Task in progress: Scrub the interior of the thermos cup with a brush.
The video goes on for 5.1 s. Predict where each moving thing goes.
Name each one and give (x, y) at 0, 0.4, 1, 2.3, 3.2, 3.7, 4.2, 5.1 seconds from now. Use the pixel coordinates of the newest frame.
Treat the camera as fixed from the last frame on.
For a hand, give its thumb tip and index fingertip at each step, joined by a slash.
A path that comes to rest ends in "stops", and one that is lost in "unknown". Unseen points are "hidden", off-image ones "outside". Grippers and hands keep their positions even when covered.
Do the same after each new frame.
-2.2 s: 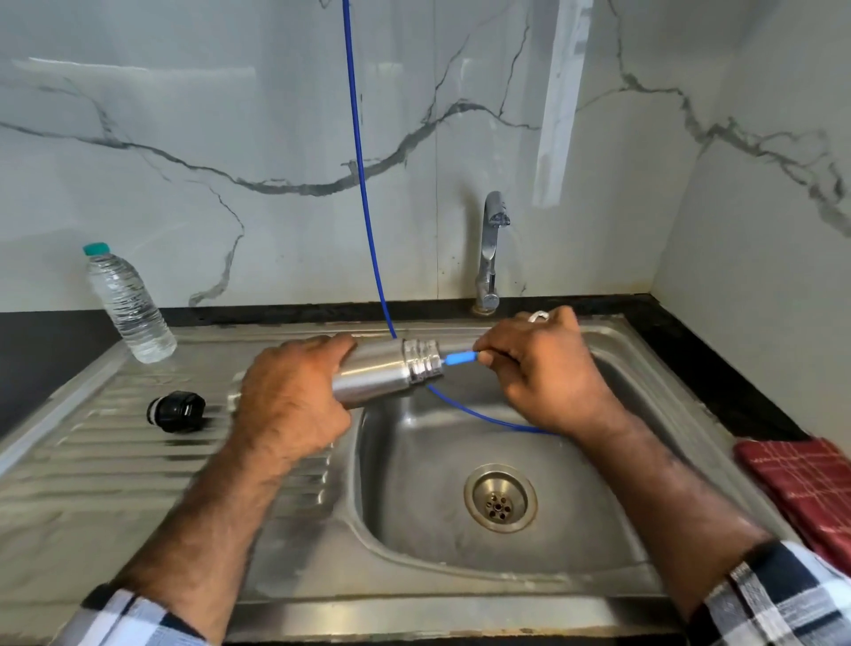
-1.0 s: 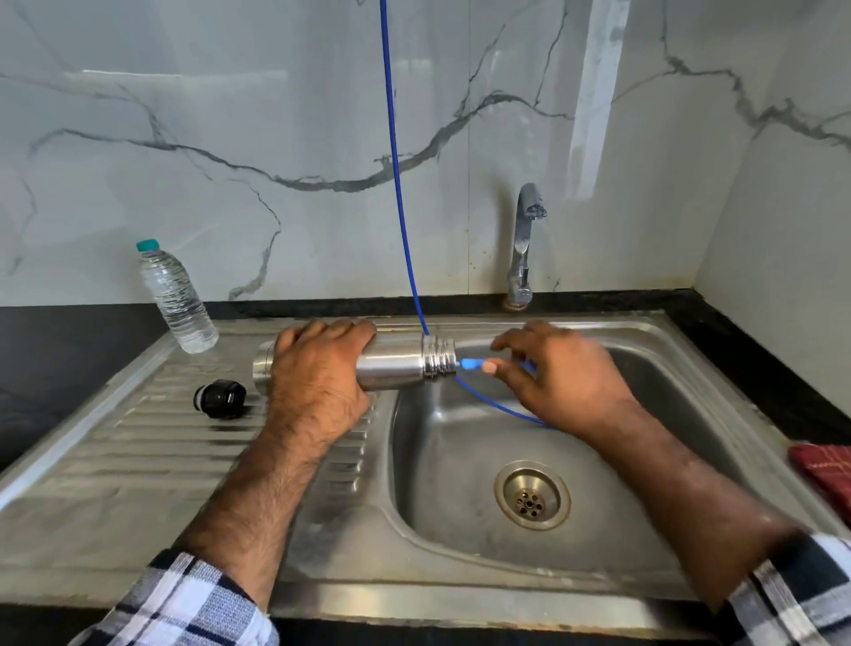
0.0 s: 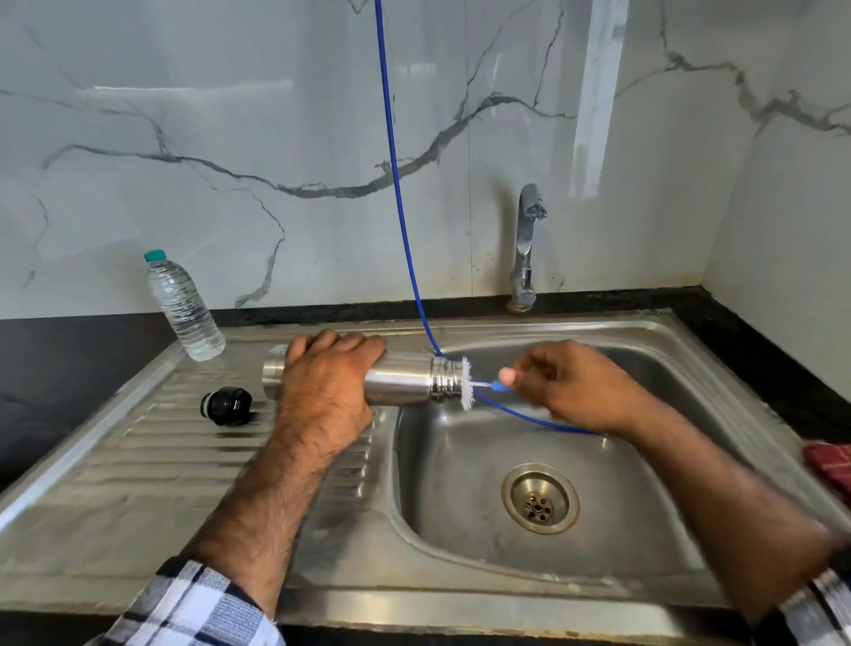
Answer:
stainless steel thermos: (364, 376) (354, 376) (357, 371) (339, 373) (370, 370) (385, 380) (377, 372) (350, 363)
blue and white bottle brush: (479, 384) (475, 380) (482, 381) (501, 348) (480, 354) (500, 388) (488, 351) (516, 281)
left hand: (363, 418)/(381, 352) (355, 414)/(371, 344) (356, 410)/(371, 340) (345, 410)/(352, 347) (373, 408)/(378, 342) (376, 419)/(401, 361) (369, 410)/(381, 343) (370, 411)/(354, 341)
right hand: (502, 373)/(527, 391) (514, 359)/(547, 396) (511, 363)/(542, 397) (533, 351)/(549, 345) (512, 347)/(526, 348) (516, 370)/(539, 400) (531, 345)/(521, 336) (595, 232)/(579, 236)

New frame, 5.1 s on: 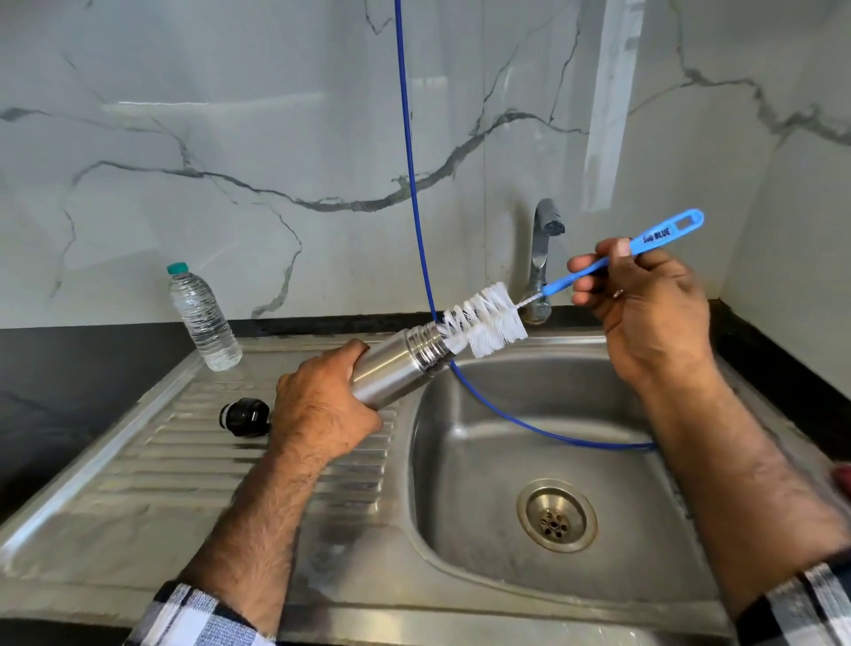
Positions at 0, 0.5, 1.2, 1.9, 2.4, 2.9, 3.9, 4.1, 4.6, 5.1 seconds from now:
stainless steel thermos: (368, 377) (366, 380) (372, 385) (379, 389) (381, 383) (341, 362) (371, 372) (371, 371) (372, 374) (371, 381)
blue and white bottle brush: (535, 297) (574, 297) (590, 287) (566, 303) (608, 280) (550, 283) (578, 219) (583, 218) (594, 207) (596, 186)
left hand: (387, 425)/(372, 356) (383, 427)/(374, 352) (386, 434)/(376, 355) (395, 434)/(386, 359) (397, 433)/(384, 351) (366, 407)/(339, 349) (399, 424)/(381, 356) (397, 426)/(381, 353) (395, 427)/(377, 350) (393, 432)/(379, 354)
right hand: (615, 250)/(599, 254) (656, 250)/(642, 258) (680, 230)/(666, 239) (656, 250)/(645, 255) (709, 219)/(697, 227) (633, 260)/(630, 266) (609, 175)/(609, 190) (616, 179)/(612, 185) (629, 165)/(621, 170) (649, 115)/(648, 123)

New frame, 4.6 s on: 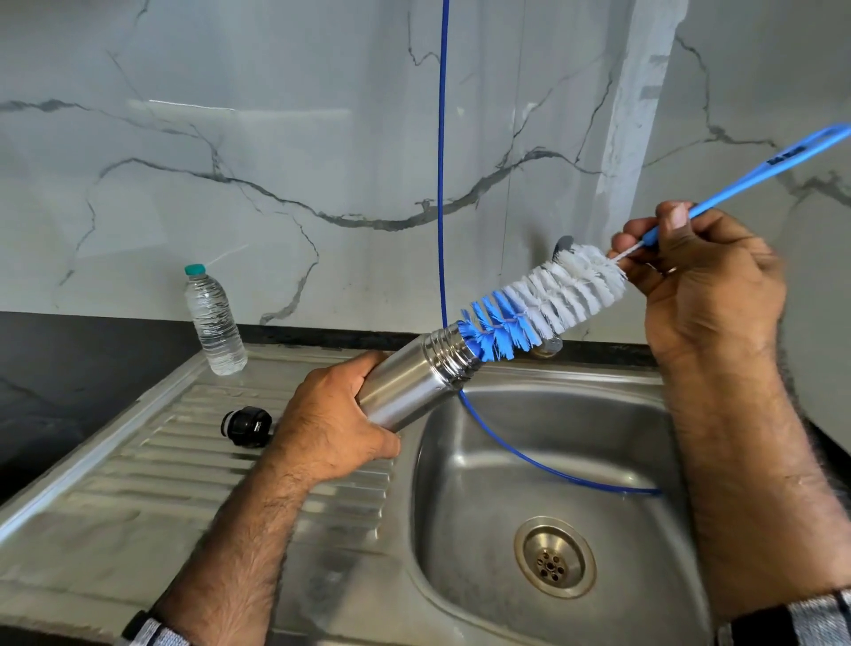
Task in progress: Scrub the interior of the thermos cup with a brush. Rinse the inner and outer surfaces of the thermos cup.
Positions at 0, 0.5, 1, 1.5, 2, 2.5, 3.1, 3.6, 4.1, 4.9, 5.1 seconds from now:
stainless steel thermos: (386, 396) (384, 403) (369, 388) (360, 376) (368, 371) (318, 340) (276, 323) (280, 325) (288, 329) (489, 389) (550, 397)
blue and white bottle brush: (625, 253) (633, 235) (614, 233) (739, 229) (561, 294) (471, 292) (361, 309) (383, 327) (380, 326) stops
left hand: (404, 453)/(392, 372) (402, 458)/(394, 376) (394, 441)/(380, 366) (383, 435)/(366, 368) (407, 419)/(381, 357) (367, 385)/(333, 336) (327, 359)/(294, 317) (328, 363)/(299, 321) (336, 367)/(307, 323) (531, 435)/(499, 380) (548, 435)/(524, 367)
right hand: (663, 216)/(656, 221) (692, 173)/(692, 181) (676, 174)/(677, 178) outside/(826, 173) (582, 246)/(582, 248) (470, 271)/(475, 261) (364, 300)/(369, 297) (397, 327)/(395, 322) (385, 324)/(385, 316) (481, 338)/(487, 315) (548, 340)/(553, 326)

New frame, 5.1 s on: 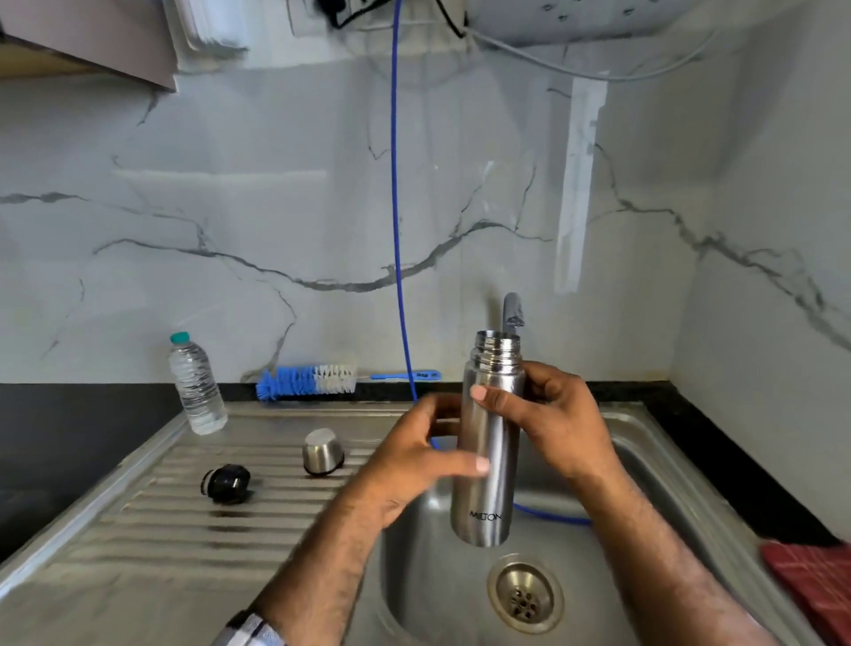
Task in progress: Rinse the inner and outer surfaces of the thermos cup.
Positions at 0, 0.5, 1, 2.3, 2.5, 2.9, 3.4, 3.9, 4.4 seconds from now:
stainless steel thermos: (488, 438) (562, 518) (581, 525) (547, 478) (539, 472) (523, 479) (507, 466) (506, 473) (507, 458)
chrome faucet lever: (509, 375) (509, 375) (509, 375) (509, 375) (511, 375) (498, 385) stops
left hand: (488, 471)/(471, 413) (466, 442)/(453, 443) (459, 440)/(451, 443) (492, 381)/(485, 376) (523, 371)/(516, 363) (481, 388)/(483, 393) (449, 428)/(451, 430) (455, 425)/(459, 424) (448, 419)/(450, 417)
right hand: (479, 391)/(486, 378) (504, 483)/(532, 469) (508, 539)/(525, 500) (518, 453)/(536, 439) (512, 450)/(531, 435) (498, 460)/(518, 446) (489, 451)/(506, 433) (488, 455)/(511, 429) (487, 432)/(506, 414)

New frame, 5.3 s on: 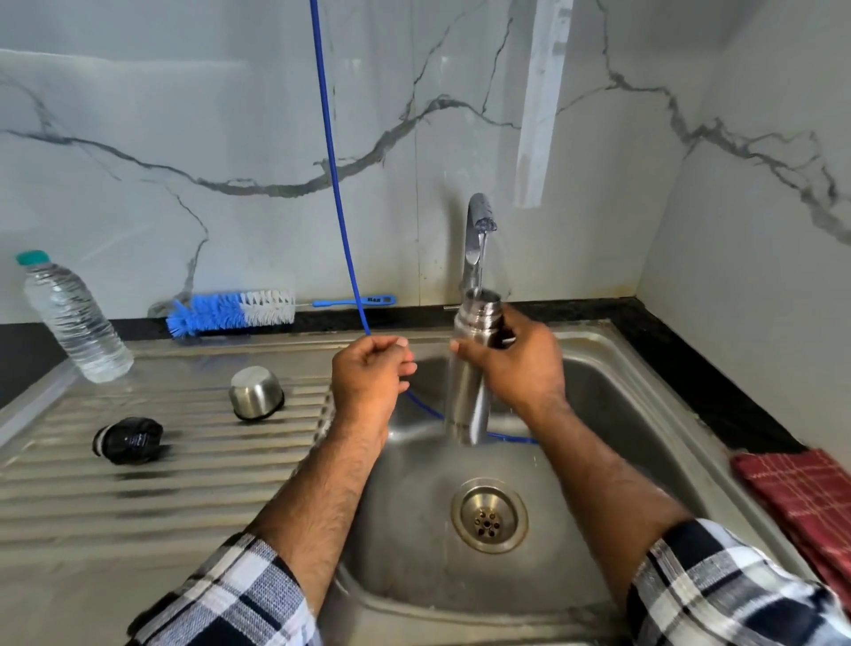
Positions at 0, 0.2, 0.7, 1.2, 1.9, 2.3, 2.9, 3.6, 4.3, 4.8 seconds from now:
stainless steel thermos: (473, 369) (475, 362) (475, 360) (451, 403) (452, 415) (444, 377) (423, 368) (430, 343) (412, 340) (409, 334)
left hand: (399, 346)/(403, 345) (400, 346)/(403, 345) (396, 348)/(400, 344) (393, 351)/(394, 344) (427, 343)/(417, 366) (447, 440)/(415, 372) (376, 335)/(380, 348) (378, 317)/(388, 333) (348, 323)/(364, 338) (344, 320)/(360, 334)
right hand: (453, 348)/(473, 328) (455, 344)/(476, 324) (454, 340)/(477, 325) (469, 366)/(470, 384) (470, 349)/(479, 364) (474, 333)/(493, 332) (463, 334)/(467, 354) (475, 302)/(476, 324) (439, 361)/(432, 311) (445, 340)/(445, 304)

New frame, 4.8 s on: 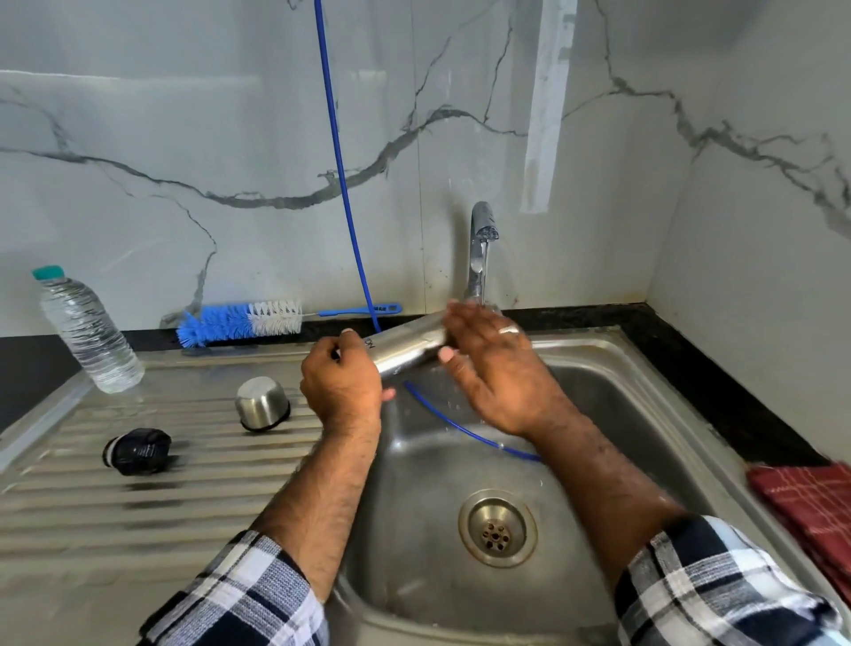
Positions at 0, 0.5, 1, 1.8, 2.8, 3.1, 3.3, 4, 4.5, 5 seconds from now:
stainless steel thermos: (412, 344) (418, 346) (423, 346) (410, 353) (453, 345) (443, 349) (462, 340) (447, 347) (468, 359) (449, 339)
left hand: (348, 330)/(364, 344) (348, 335)/(361, 340) (349, 336)/(360, 335) (334, 332)/(347, 349) (389, 326)/(388, 347) (395, 328)/(393, 343) (406, 331)/(408, 353) (425, 335)/(411, 340) (405, 373)/(425, 382) (407, 328)/(397, 342)
right hand: (448, 350)/(449, 313) (503, 314)/(488, 314) (516, 292)/(506, 316) (488, 303)/(475, 323) (506, 292)/(490, 315) (439, 319)/(454, 335) (460, 308)/(482, 322) (452, 303)/(459, 325) (516, 291)/(514, 292) (452, 300)/(466, 313)

